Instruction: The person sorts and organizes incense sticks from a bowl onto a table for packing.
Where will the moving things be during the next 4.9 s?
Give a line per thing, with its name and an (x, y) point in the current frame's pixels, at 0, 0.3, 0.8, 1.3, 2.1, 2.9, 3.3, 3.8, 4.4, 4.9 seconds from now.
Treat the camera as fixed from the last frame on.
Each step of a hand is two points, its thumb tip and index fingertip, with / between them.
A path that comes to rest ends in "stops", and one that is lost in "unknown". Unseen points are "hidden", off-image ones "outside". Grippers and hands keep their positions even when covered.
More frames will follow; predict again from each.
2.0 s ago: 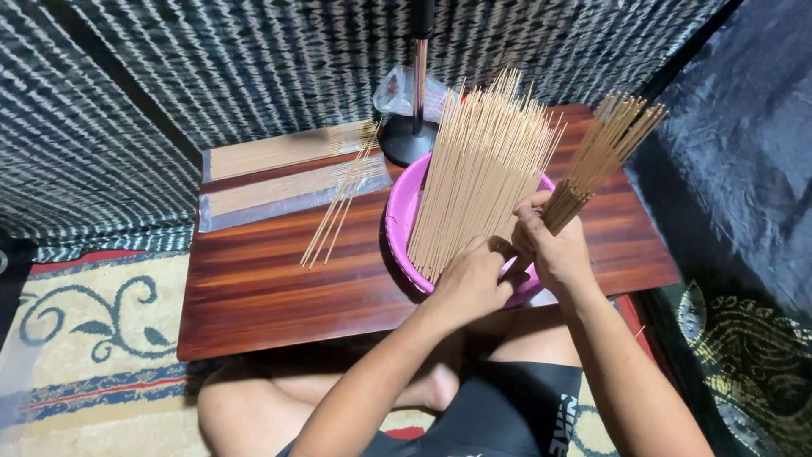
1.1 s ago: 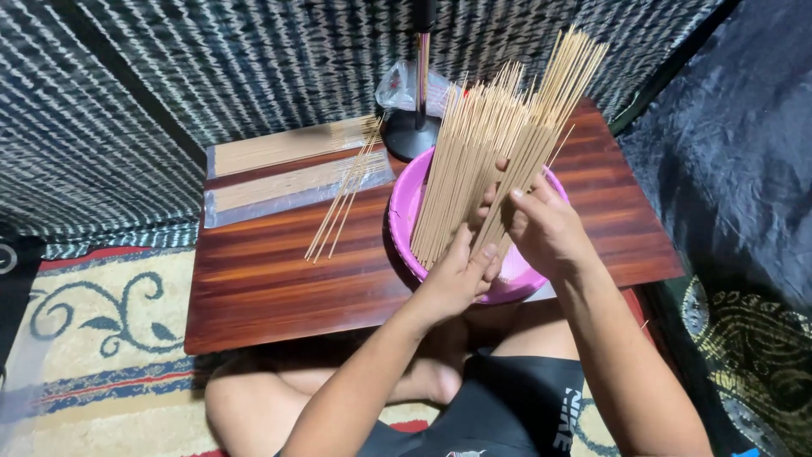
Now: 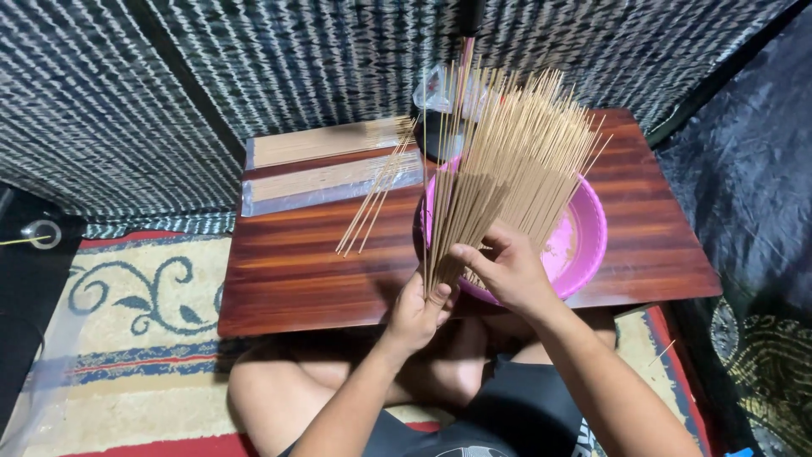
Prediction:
bundle of tan incense sticks: (462, 201) (418, 198) (265, 184) (290, 182) (297, 184) (421, 181) (419, 191) (428, 199) (423, 191) (423, 188)
single tan incense stick: hidden hidden (406, 195) (391, 187) (376, 200) hidden hidden hidden hidden hidden
left hand: (449, 277)/(450, 285) (427, 273)/(425, 294) (307, 263)/(319, 267) (321, 258)/(335, 272) (329, 260)/(339, 280) (432, 260)/(414, 265) (434, 258)/(410, 255) (416, 271)/(409, 250) (418, 266)/(404, 282) (428, 269)/(418, 259)
right hand: (451, 250)/(453, 240) (439, 242)/(443, 223) (407, 183)/(410, 141) (401, 164)/(402, 156) (371, 210)/(373, 206) (374, 204)/(372, 192) (378, 220)/(381, 202) (407, 214)/(393, 208) (397, 216)/(390, 206) (381, 217)/(383, 210)

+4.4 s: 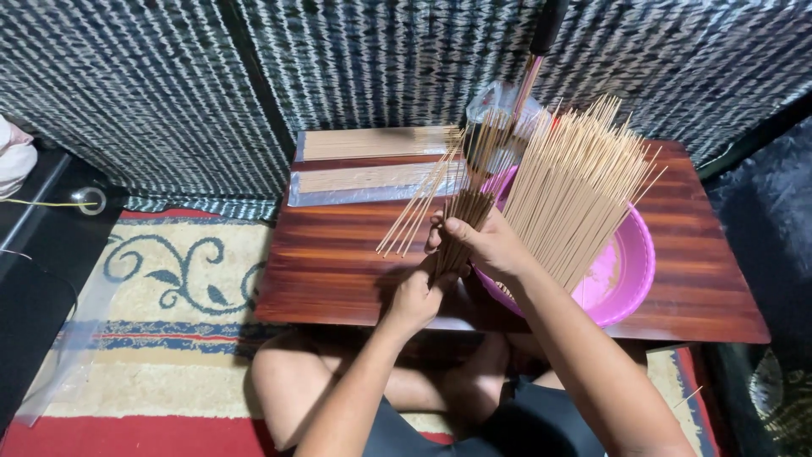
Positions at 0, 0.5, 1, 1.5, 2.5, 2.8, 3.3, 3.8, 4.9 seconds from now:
bundle of tan incense sticks: (471, 203) (473, 200) (466, 197) (513, 225) (506, 259) (496, 257) (490, 236) (519, 270) (485, 335)
left hand: (455, 277)/(438, 291) (467, 281)/(457, 270) (465, 278)/(442, 295) (464, 298)/(464, 281) (443, 322)/(453, 318) (445, 319)/(453, 318) (368, 231)/(438, 250) (489, 374)/(500, 362) (448, 371)/(460, 358)
right hand: (445, 225)/(438, 214) (431, 224)/(432, 217) (450, 216)/(434, 214) (525, 190)/(508, 192) (582, 207)/(579, 163) (555, 225)/(527, 188) (520, 270)/(523, 248) (488, 307)/(478, 319) (536, 293)/(520, 270)

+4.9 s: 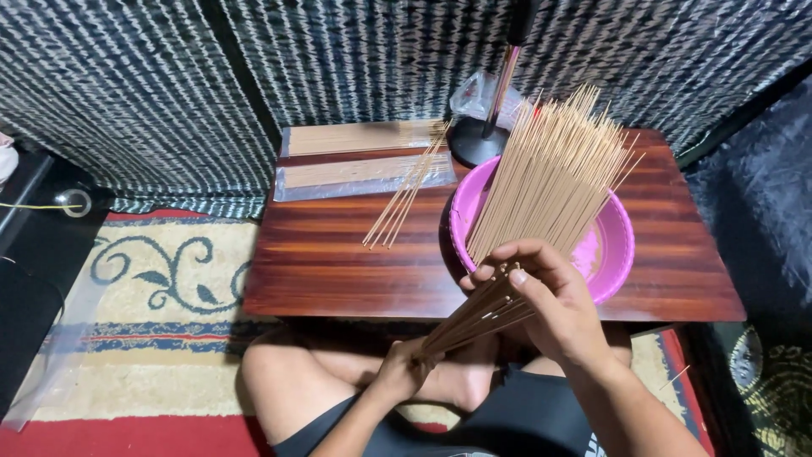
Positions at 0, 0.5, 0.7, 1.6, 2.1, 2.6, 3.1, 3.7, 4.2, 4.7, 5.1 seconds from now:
bundle of tan incense sticks: (469, 320) (460, 312) (437, 309) (390, 293) (390, 294) (389, 282) (390, 277) (394, 276) (339, 275) (340, 271) (358, 272)
single tan incense stick: hidden hidden (488, 241) (399, 191) hidden hidden hidden hidden hidden hidden hidden
single tan incense stick: hidden hidden hidden hidden hidden hidden hidden (405, 284) (491, 159) (440, 140) hidden
left hand: (437, 359)/(448, 345) (419, 359)/(428, 351) (410, 362)/(415, 356) (383, 357)/(382, 373) (384, 355)/(381, 377) (378, 343)/(376, 361) (376, 344)/(374, 352) (378, 341)/(376, 354) (347, 335)/(349, 356) (350, 339)/(354, 362) (359, 341)/(359, 363)
right hand: (514, 274)/(499, 253) (534, 251)/(532, 241) (618, 190)/(616, 180) (412, 215)/(399, 200) (397, 243)/(381, 230) (435, 221)/(424, 222) (423, 240)/(427, 236) (427, 254)/(428, 247) (625, 121)/(641, 110) (484, 145)/(487, 136) (417, 207)/(410, 200)

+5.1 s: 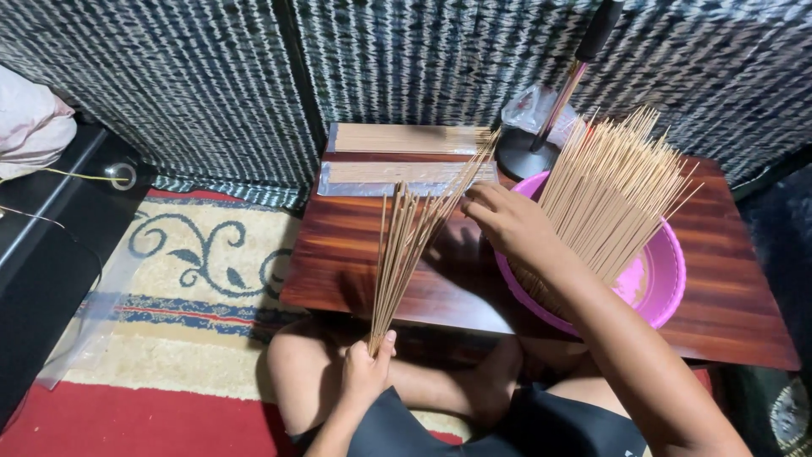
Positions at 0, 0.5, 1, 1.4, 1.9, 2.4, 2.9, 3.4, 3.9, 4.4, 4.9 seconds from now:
bundle of tan incense sticks: (397, 269) (426, 283) (451, 291) (472, 297) (473, 308) (467, 312) (473, 310) (480, 316) (492, 283) (495, 280) (487, 303)
left hand: (392, 337)/(390, 359) (407, 344)/(405, 361) (419, 347)/(422, 342) (426, 354)/(435, 350) (400, 341)/(403, 335) (397, 347)/(402, 335) (451, 366)/(454, 376) (457, 384)/(458, 389) (473, 381)/(469, 389) (468, 361)/(483, 354) (477, 358)/(481, 342)
right hand: (472, 211)/(467, 203) (511, 199)/(500, 186) (537, 241)/(528, 220) (536, 305)/(529, 193) (512, 295)/(509, 273) (518, 284)/(500, 285) (475, 298)/(463, 251) (488, 291)/(474, 253) (482, 293)/(475, 265) (490, 278)/(485, 259) (477, 288)/(477, 280)

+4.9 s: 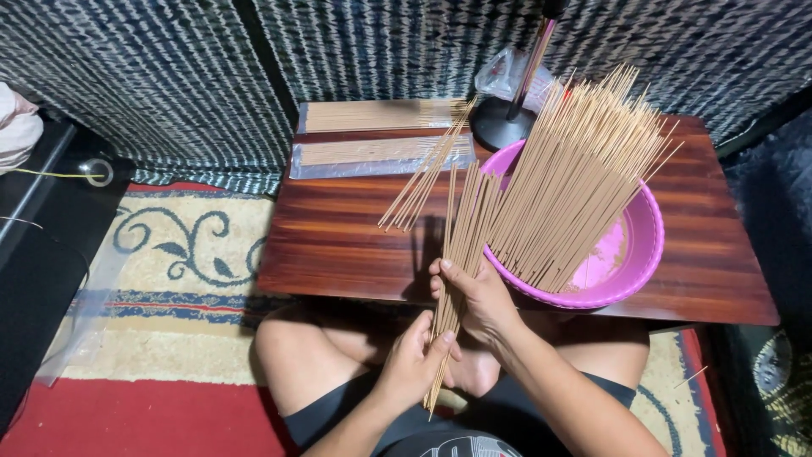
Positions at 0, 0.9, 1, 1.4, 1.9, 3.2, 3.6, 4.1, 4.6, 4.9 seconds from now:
bundle of tan incense sticks: (457, 279) (449, 288) (450, 288) (451, 288) (453, 285) (444, 285) (442, 287) (443, 283) (439, 284) (445, 274)
left hand: (449, 335)/(454, 319) (439, 316)/(453, 313) (446, 318)/(454, 313) (449, 321)/(454, 313) (447, 317)/(451, 314) (446, 315)/(446, 302) (446, 316)/(445, 300) (440, 310)/(448, 308) (434, 307)/(448, 301) (434, 282)/(446, 280)
right hand: (445, 266)/(445, 257) (447, 269)/(444, 259) (447, 266)/(442, 259) (455, 260)/(441, 259) (448, 266)/(443, 258) (447, 269)/(437, 253) (449, 271)/(437, 248) (448, 272)/(438, 247) (448, 269)/(439, 248) (459, 236)/(450, 226)

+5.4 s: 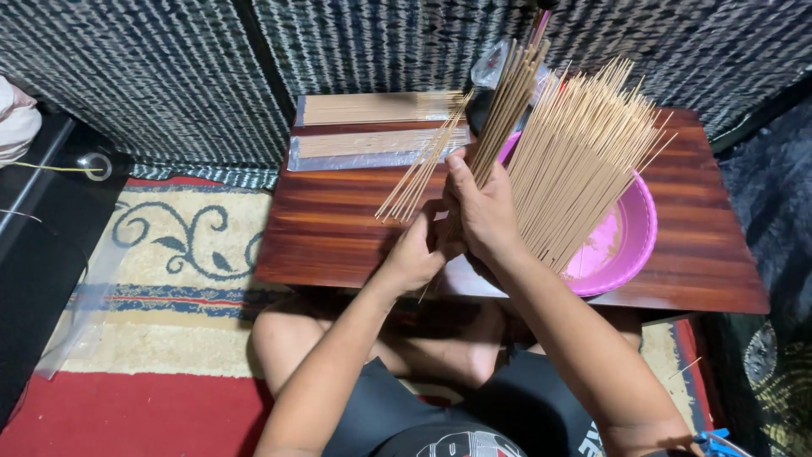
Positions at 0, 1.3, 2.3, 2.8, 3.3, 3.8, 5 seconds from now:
bundle of tan incense sticks: (485, 155) (488, 158) (501, 161) (734, 155) (598, 249) (576, 272) (469, 207)
left hand: (465, 245)/(453, 205) (473, 226)/(461, 231) (480, 232)/(473, 224) (539, 247)/(541, 227) (542, 314)/(565, 311) (531, 334)/(552, 336) (468, 221)/(477, 219)
right hand: (455, 158)/(449, 158) (441, 159)/(453, 154) (465, 140)/(469, 152) outside/(756, 103) (615, 198)/(605, 211) (667, 193)/(674, 169) (548, 169)/(515, 121)

